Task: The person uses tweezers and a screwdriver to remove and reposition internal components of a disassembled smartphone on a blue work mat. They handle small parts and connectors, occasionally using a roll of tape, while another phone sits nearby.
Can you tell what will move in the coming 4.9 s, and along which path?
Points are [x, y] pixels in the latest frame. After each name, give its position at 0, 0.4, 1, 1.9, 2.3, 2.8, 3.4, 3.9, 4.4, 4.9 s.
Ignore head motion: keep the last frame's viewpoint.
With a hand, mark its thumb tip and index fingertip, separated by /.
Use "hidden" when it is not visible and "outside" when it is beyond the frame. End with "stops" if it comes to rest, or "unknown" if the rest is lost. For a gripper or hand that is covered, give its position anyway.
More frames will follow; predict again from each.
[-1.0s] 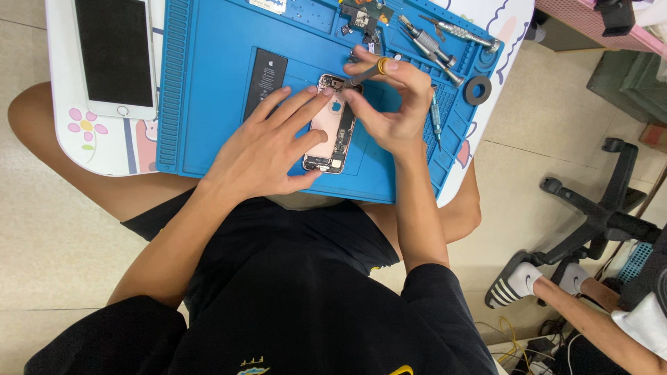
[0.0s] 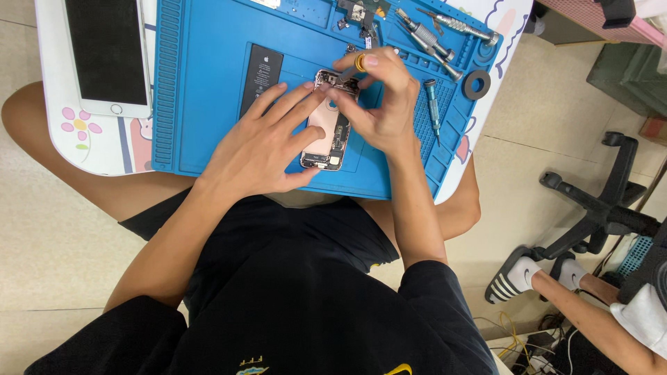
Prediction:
gray screwdriver with gold cap: [349, 72] [353, 70] [359, 68] [356, 69] [361, 64] [366, 63] [347, 78] [350, 72] [352, 71] [358, 65]
right hand: [328, 83]/[363, 63] [345, 80]/[372, 59] [335, 87]/[381, 57] [346, 79]/[376, 61] [352, 77]/[382, 51] [353, 77]/[386, 51] [340, 84]/[362, 69] [339, 80]/[369, 60] [337, 82]/[372, 57] [343, 79]/[381, 47]

